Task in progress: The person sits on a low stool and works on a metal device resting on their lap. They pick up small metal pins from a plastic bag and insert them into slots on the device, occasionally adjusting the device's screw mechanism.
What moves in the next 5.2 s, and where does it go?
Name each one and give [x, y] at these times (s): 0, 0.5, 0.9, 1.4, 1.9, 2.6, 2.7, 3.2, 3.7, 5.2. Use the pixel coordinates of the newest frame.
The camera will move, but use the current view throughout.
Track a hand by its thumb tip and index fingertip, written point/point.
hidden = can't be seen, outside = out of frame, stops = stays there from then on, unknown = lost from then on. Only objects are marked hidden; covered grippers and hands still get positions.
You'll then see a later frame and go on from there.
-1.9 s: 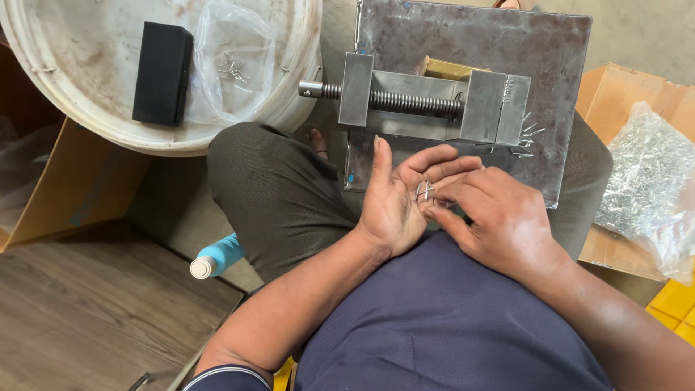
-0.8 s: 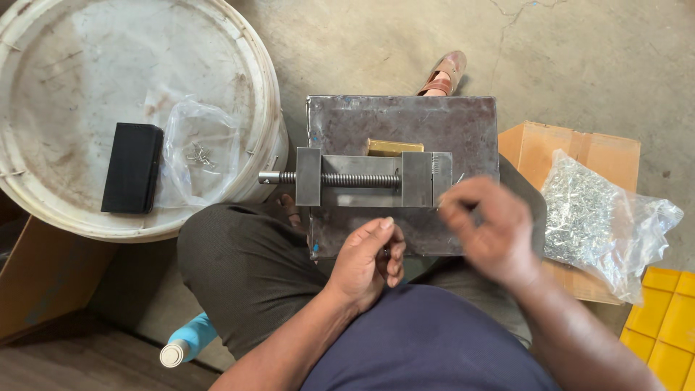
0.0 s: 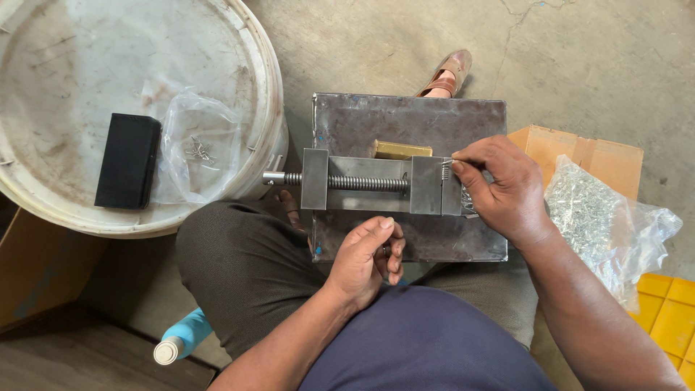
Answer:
left hand: [387, 220]/[396, 237] [386, 219]/[397, 237] [385, 219]/[397, 237] [387, 221]/[398, 238] [360, 206]/[397, 225] [335, 197]/[399, 203] [336, 197]/[400, 202] [340, 201]/[407, 205] [341, 199]/[409, 206] [377, 214]/[409, 217]
right hand: [456, 163]/[459, 157] [456, 164]/[459, 157] [456, 166]/[460, 157] [458, 163]/[460, 157] [470, 164]/[470, 154] [391, 251]/[387, 235] [387, 254]/[384, 237] [387, 252]/[386, 235] [391, 249]/[390, 238] [400, 254]/[400, 247]

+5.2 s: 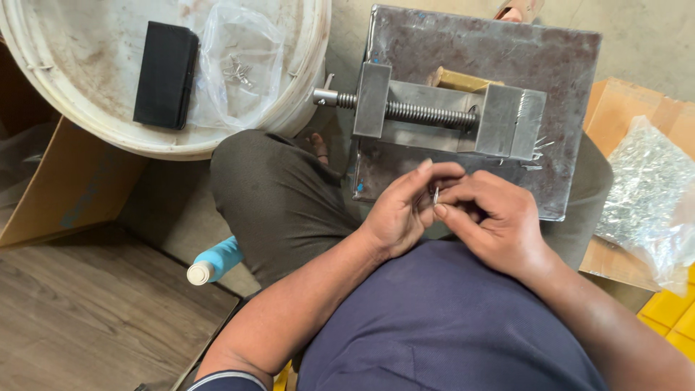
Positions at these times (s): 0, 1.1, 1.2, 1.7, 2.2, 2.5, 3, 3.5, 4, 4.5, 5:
bunch of small metal pins: hidden hidden hidden hidden hidden hidden hidden hidden hidden [429, 209] [408, 203]
small metal pin: [437, 195] [452, 206] [453, 208] [454, 218] [521, 128] [515, 129] hidden hidden hidden hidden hidden
small metal pin: hidden hidden hidden hidden [447, 204] [449, 201] [448, 199] [448, 191] [518, 132] hidden hidden
left hand: [421, 165]/[456, 173] [442, 196]/[442, 212] [441, 197]/[439, 214] [445, 207]/[442, 222] [437, 193]/[438, 208] [436, 191]/[437, 207] [435, 187]/[439, 206] [431, 185]/[438, 203] [425, 180]/[440, 197] [392, 157]/[449, 176] [376, 148]/[444, 162]
right hand: [444, 210]/[446, 202] [461, 210]/[464, 203] [460, 212]/[463, 207] [463, 219]/[464, 221] [533, 141]/[541, 134] [529, 134]/[533, 130] [537, 136]/[546, 124] [468, 195]/[475, 184] [529, 140]/[533, 131] [537, 136]/[546, 119] [425, 221]/[423, 205]

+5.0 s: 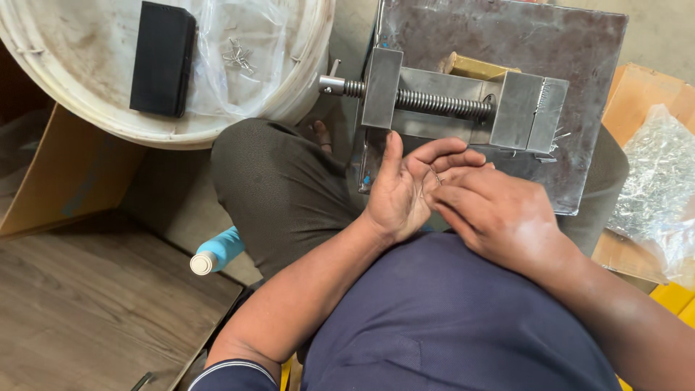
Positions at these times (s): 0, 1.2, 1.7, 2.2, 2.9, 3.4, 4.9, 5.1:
bunch of small metal pins: [419, 191] hidden hidden hidden [435, 187] [432, 182] hidden hidden
small metal pin: hidden [461, 195] [511, 169] [544, 111] hidden hidden hidden hidden
left hand: [387, 132]/[459, 148] [455, 183]/[450, 200] [435, 161]/[449, 180] [428, 155]/[453, 175] [401, 138]/[457, 159] [391, 131]/[459, 147] [446, 182]/[456, 193] [446, 180]/[456, 191]
right hand: [437, 210]/[437, 194] [467, 199]/[468, 201] [515, 169]/[528, 160] [556, 118]/[565, 108] [566, 121]/[580, 109] [449, 196]/[445, 182] [568, 119]/[577, 111] [567, 84]/[573, 79]

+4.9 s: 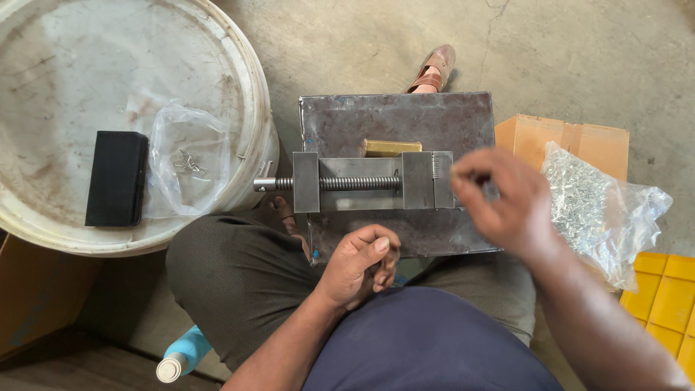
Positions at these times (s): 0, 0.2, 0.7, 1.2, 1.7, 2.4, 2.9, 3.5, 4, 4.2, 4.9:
small metal pin: hidden hidden hidden hidden hidden hidden [399, 244] [397, 243] [435, 180] stops
left hand: [383, 241]/[395, 248] [383, 240]/[395, 247] [386, 242]/[397, 247] [351, 214]/[394, 224] [334, 211]/[394, 207] [370, 228]/[395, 219] [390, 241]/[396, 252] [386, 238]/[390, 251] [375, 238]/[391, 238] [378, 240]/[394, 241] [381, 242]/[395, 243]
right hand: [457, 177]/[461, 171] [449, 152]/[452, 147] [443, 155]/[445, 147] [452, 158]/[450, 144] [382, 249]/[375, 232] [394, 255]/[392, 243] [404, 255]/[403, 237] [407, 247]/[410, 238] [444, 183]/[446, 176] stops

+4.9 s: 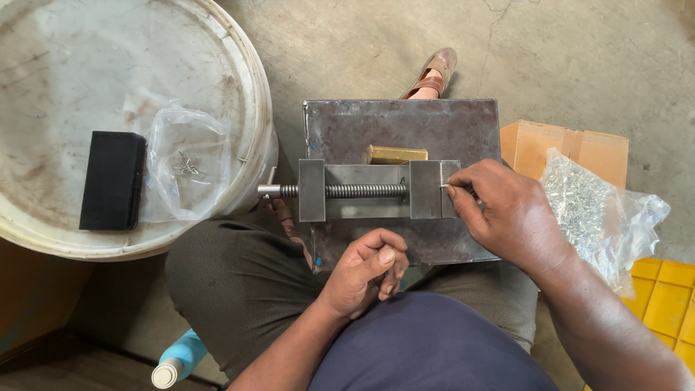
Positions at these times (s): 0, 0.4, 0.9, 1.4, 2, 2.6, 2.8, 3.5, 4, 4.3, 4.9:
left hand: [389, 250]/[402, 251] [389, 252]/[403, 251] [388, 246]/[402, 247] [353, 223]/[401, 227] [337, 228]/[395, 222] [369, 250]/[376, 254] [382, 258]/[389, 258] [399, 260]/[391, 274] [399, 264]/[395, 277] [402, 266]/[409, 281] [404, 279]/[400, 291]
right hand: [452, 192]/[455, 184] [451, 191]/[455, 185] [449, 192]/[453, 184] [433, 246]/[435, 234] [397, 274]/[388, 256] [399, 266]/[402, 263] [405, 279]/[407, 270] [411, 277]/[408, 266] [407, 279]/[407, 271] [410, 263]/[416, 259] [419, 274]/[417, 270]

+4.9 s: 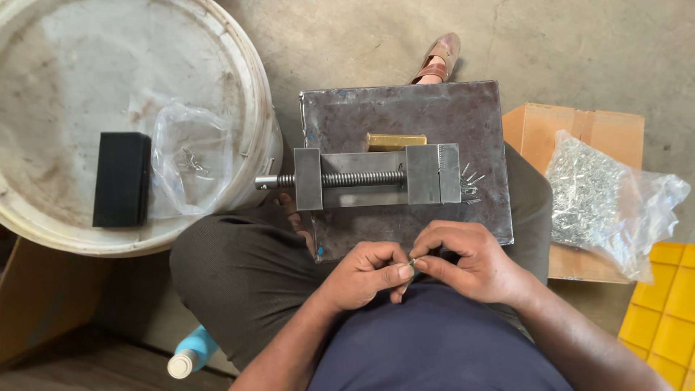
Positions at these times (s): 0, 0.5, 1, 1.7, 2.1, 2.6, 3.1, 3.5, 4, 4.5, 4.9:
small metal pin: [413, 262] [441, 167] [440, 171] hidden hidden hidden hidden hidden hidden hidden hidden
small metal pin: hidden hidden hidden hidden hidden hidden [460, 185] [400, 248] hidden hidden hidden
left hand: [407, 268]/[403, 280] [403, 260]/[408, 257] [409, 263]/[412, 259] [403, 259]/[407, 253] [391, 244]/[399, 239] [395, 230]/[401, 231] [395, 215]/[420, 219] [382, 210]/[426, 231] [406, 223]/[431, 244] [376, 235]/[386, 248] [378, 235]/[392, 244]
right hand: [421, 262]/[419, 258] [453, 168]/[459, 164] [449, 173]/[451, 168] [491, 155]/[491, 144] [456, 199]/[459, 170] [458, 186]/[461, 183] [468, 187]/[470, 187] [413, 264]/[404, 258] [417, 281]/[418, 271] [405, 269]/[416, 269] [407, 272]/[415, 269]

